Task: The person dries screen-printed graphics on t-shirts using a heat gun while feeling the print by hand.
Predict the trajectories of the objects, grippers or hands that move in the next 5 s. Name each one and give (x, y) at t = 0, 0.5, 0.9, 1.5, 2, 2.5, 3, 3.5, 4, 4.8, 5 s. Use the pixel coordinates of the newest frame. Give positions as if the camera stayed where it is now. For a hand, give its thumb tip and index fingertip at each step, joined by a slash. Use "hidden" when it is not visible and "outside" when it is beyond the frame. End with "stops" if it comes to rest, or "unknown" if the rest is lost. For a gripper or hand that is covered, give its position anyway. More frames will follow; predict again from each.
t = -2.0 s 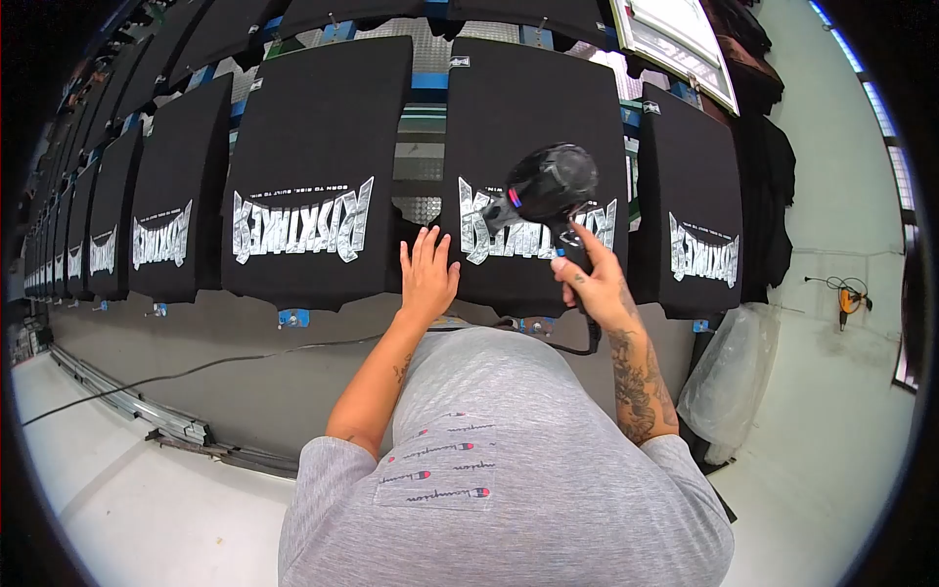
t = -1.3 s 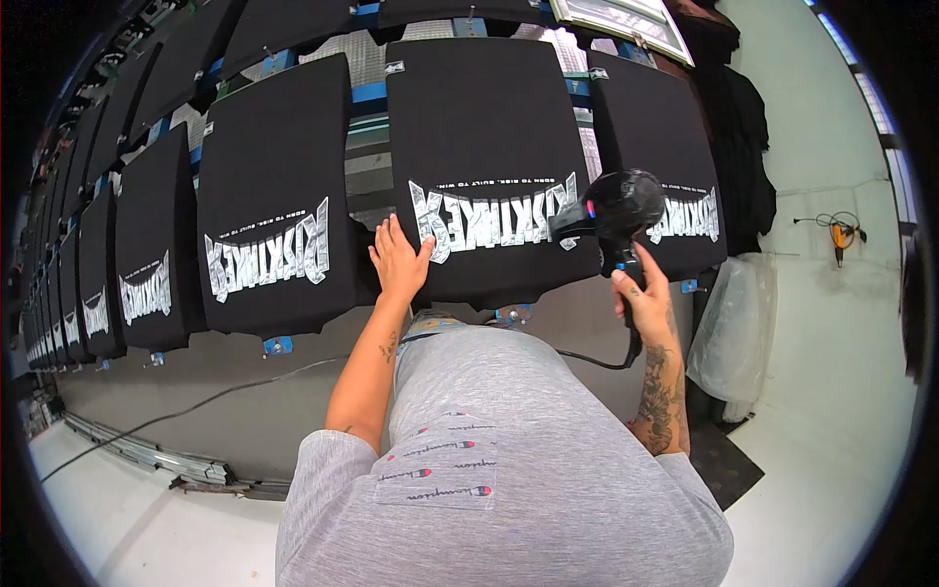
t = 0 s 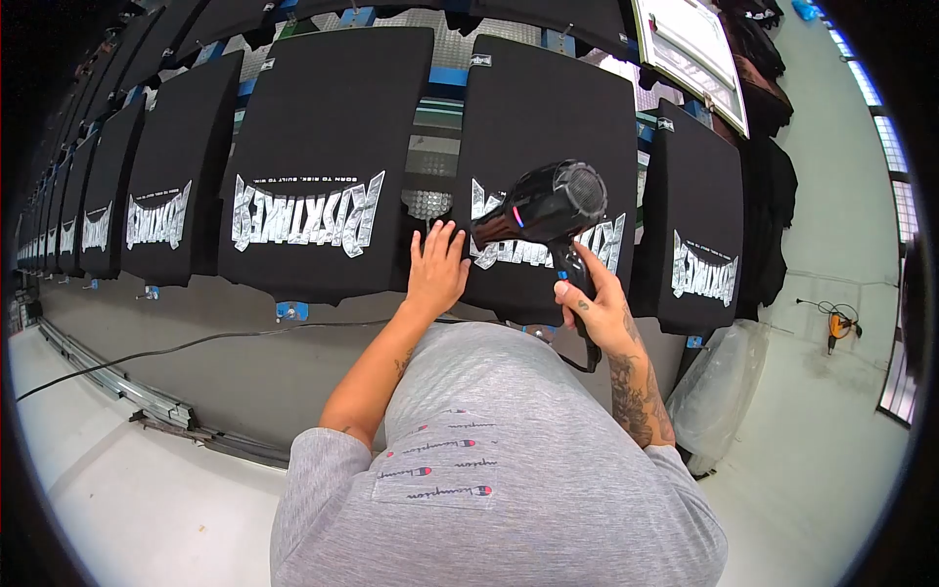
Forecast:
black corded hair dryer: (555, 210) (536, 151) (621, 173) (691, 287) (755, 336) (740, 307) (761, 315) (777, 323) (780, 320) (763, 279) (755, 295)
left hand: (466, 262)/(461, 232) (486, 273)/(477, 233) (501, 246)/(490, 210) (541, 227)/(528, 186) (586, 243)/(577, 205) (635, 262)/(630, 224) (658, 207)/(687, 205) (609, 400)/(568, 427) (646, 331)/(635, 340) (866, 399)/(872, 393) (874, 419)/(878, 425)
right hand: (556, 287)/(568, 246) (541, 226)/(555, 190) (611, 236)/(623, 208) (676, 340)/(683, 314) (736, 365)/(741, 351) (732, 348)/(733, 327) (750, 351)/(746, 332) (770, 351)/(765, 339) (771, 346)/(770, 332) (759, 317)/(753, 292) (753, 334)/(747, 312)

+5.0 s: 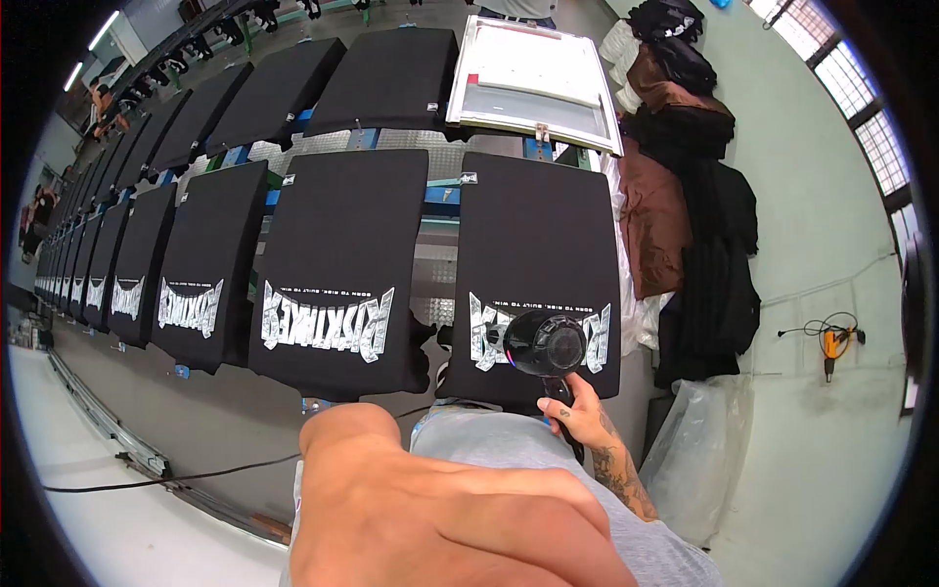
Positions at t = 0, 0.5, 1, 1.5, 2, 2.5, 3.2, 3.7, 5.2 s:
black corded hair dryer: (544, 346) (605, 373) (653, 395) (665, 355) (597, 301) (582, 352) (686, 321) (556, 281) (675, 300)
left hand: outside (758, 562)/outside (767, 550)/outside unknown
right hand: (540, 404)/(542, 373) (603, 435)/(599, 407) (642, 447)/(640, 424) (647, 398)/(650, 378) (584, 353)/(588, 322) (580, 403)/(575, 377) (672, 360)/(670, 347) (557, 332)/(554, 317) (664, 337)/(663, 332)

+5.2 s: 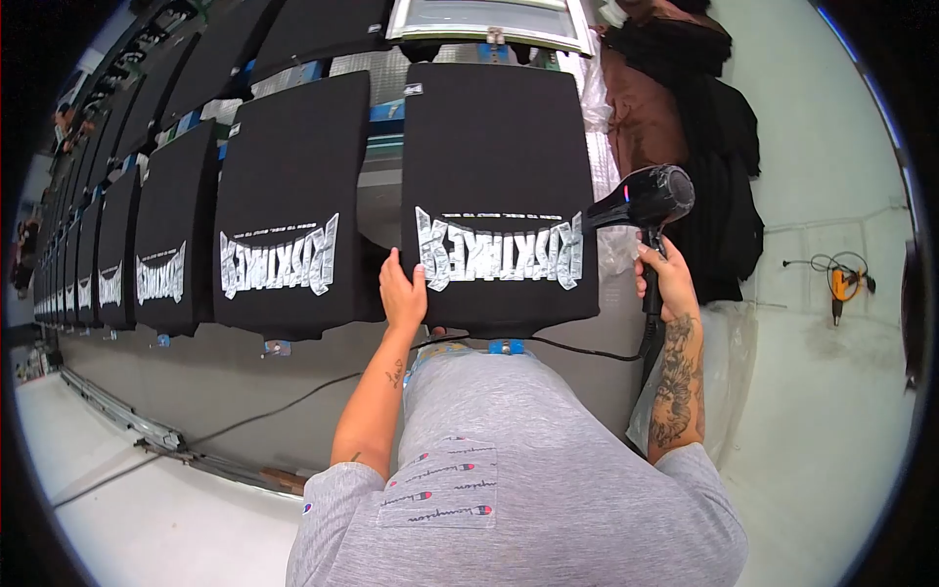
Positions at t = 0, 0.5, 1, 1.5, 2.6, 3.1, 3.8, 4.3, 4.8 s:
black corded hair dryer: (651, 201) (466, 165) (448, 239) (625, 261) (440, 178) (623, 191) (462, 212) (563, 245) (642, 263)
left hand: (419, 266)/(394, 249) (408, 278)/(391, 251) (408, 270)/(389, 248) (431, 267)/(397, 244) (439, 289)/(421, 257) (438, 291)/(422, 259) (423, 284)/(410, 257) (453, 291)/(440, 259) (463, 294)/(446, 260)
right hand: (640, 246)/(639, 240) (473, 222)/(475, 212) (460, 300)/(468, 271) (613, 314)/(614, 301) (447, 236)/(455, 218) (612, 236)/(613, 230) (469, 275)/(481, 245) (558, 303)/(558, 284) (627, 312)/(630, 300)

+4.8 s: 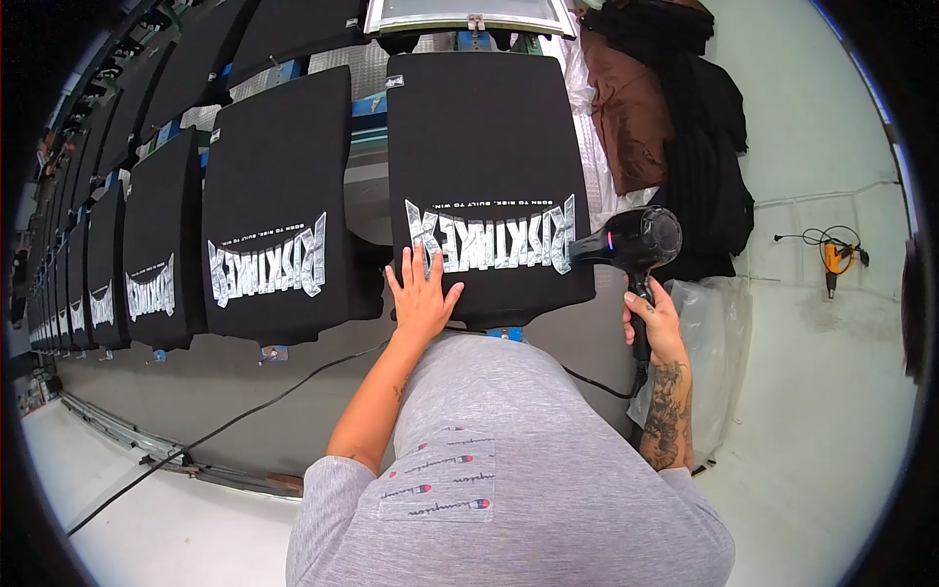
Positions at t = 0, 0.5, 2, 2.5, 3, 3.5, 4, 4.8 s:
black corded hair dryer: (638, 245) (499, 234) (635, 197) (555, 236) (437, 201) (480, 152) (617, 169) (520, 224)
left hand: (458, 285)/(439, 251) (438, 286)/(422, 254) (442, 299)/(428, 267) (430, 309)/(418, 279) (418, 292)/(401, 265) (434, 291)/(415, 257) (430, 300)/(418, 264) (440, 270)/(427, 236)
right hand: (626, 294)/(628, 282) (509, 300)/(506, 273) (627, 246)/(628, 238) (558, 300)/(554, 277) (451, 265)/(455, 237) (482, 210)/(489, 192) (609, 212)/(610, 209) (516, 286)/(519, 267)

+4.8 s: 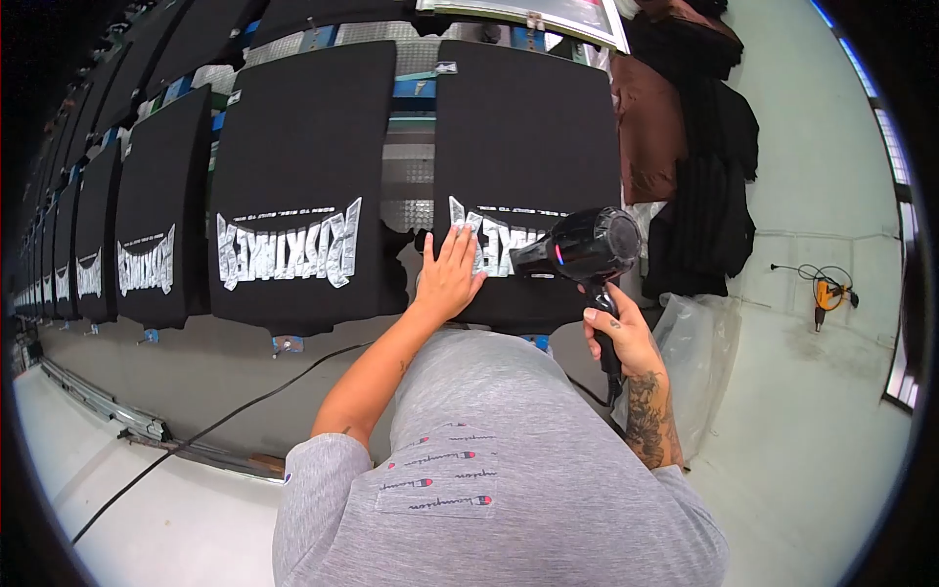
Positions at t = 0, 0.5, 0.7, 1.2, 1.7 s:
black corded hair dryer: (591, 251) (690, 288) (701, 275) (704, 212) (660, 268)
left hand: (483, 274)/(474, 238) (558, 240)/(543, 201) (568, 241)/(554, 203) (600, 241)/(585, 203) (518, 266)/(496, 237)
right hand: (585, 311)/(581, 290) (684, 336)/(675, 316) (697, 321)/(686, 300) (700, 256)/(687, 238) (666, 325)/(652, 293)

